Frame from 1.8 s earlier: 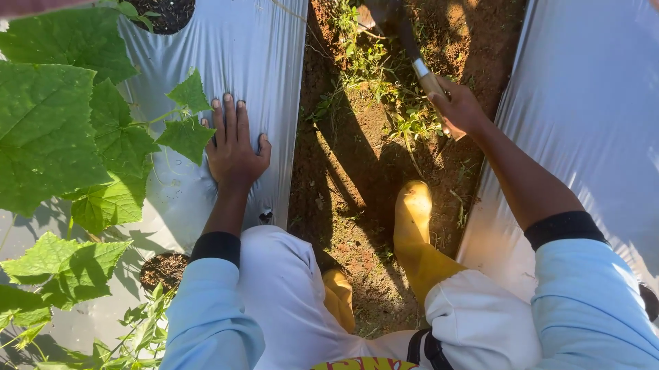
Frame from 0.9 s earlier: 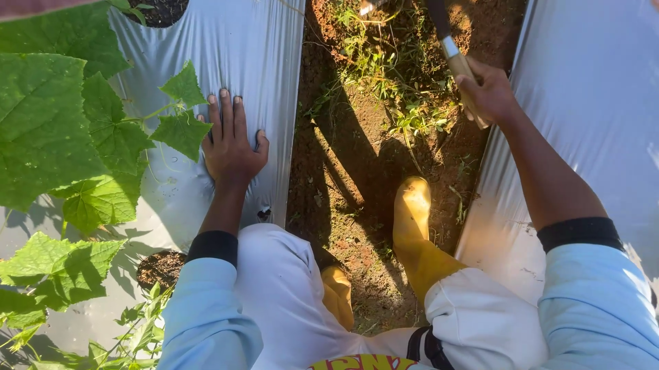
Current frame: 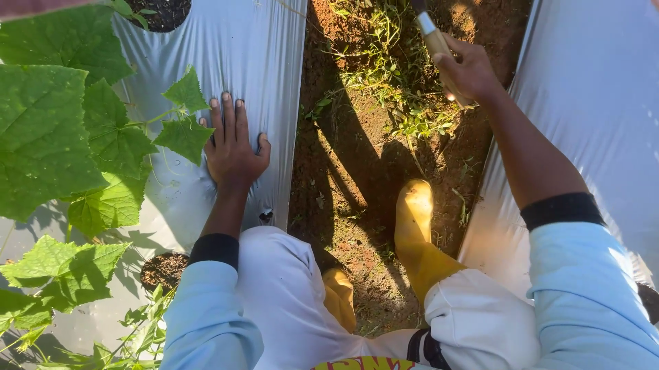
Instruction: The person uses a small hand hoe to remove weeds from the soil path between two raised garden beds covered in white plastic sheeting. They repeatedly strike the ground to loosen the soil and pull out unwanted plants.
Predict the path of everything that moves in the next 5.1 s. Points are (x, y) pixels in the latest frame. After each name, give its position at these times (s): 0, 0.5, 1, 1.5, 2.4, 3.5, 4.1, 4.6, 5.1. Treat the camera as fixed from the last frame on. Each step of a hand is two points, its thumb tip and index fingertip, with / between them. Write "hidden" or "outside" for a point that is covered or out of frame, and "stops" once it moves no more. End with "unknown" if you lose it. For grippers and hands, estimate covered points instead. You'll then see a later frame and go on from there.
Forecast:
small hand hoe with wooden handle: (424, 23) (434, 47) (413, 36) (401, 21) (416, 28) (409, 16) (408, 26) (415, 45) (409, 54)
right hand: (436, 56)/(437, 35) (447, 74)/(450, 54) (425, 64)/(429, 41) (409, 48)/(412, 29) (425, 57)/(424, 39) (411, 42)/(416, 25) (413, 53)/(419, 38) (424, 72)/(424, 56) (424, 77)/(424, 59)

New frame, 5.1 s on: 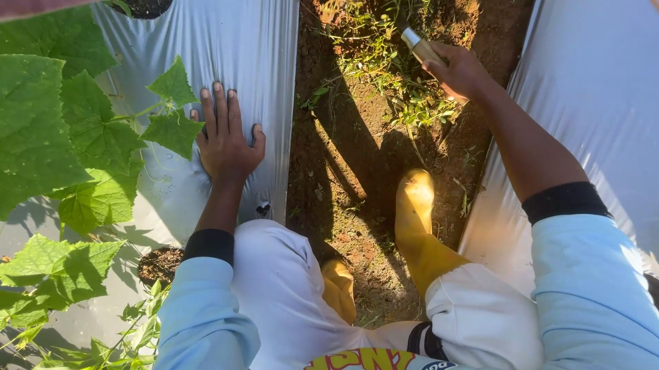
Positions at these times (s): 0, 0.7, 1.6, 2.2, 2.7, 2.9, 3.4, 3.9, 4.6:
small hand hoe with wooden handle: (410, 38) (426, 76) (494, 72) (475, 66) (517, 127) (488, 106) (449, 113) (455, 86) (482, 83)
right hand: (426, 63)/(426, 44) (450, 99)/(446, 73) (515, 102)/(512, 88) (491, 94)/(488, 86) (513, 160)/(524, 144) (490, 141)/(497, 123) (483, 128)/(476, 114) (481, 111)/(478, 94) (503, 114)/(500, 99)

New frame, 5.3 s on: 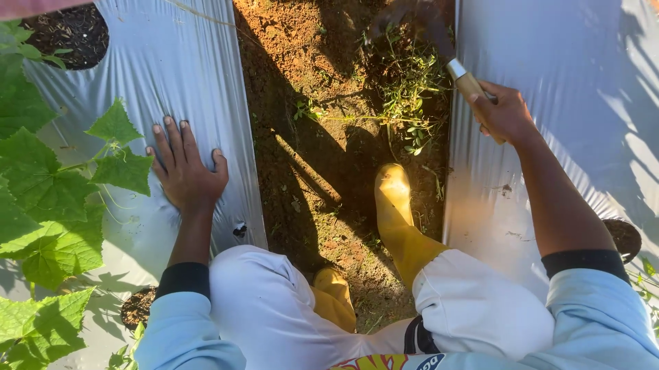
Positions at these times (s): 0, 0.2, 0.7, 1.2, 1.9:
small hand hoe with wooden handle: (455, 68) (459, 36) outside outside outside
left hand: (213, 150)/(184, 121) (213, 149)/(183, 121) (213, 145)/(183, 116) (209, 145)/(181, 117) (197, 144)/(186, 130)
right hand: (475, 97)/(476, 81) (466, 71)/(469, 60) outside outside outside

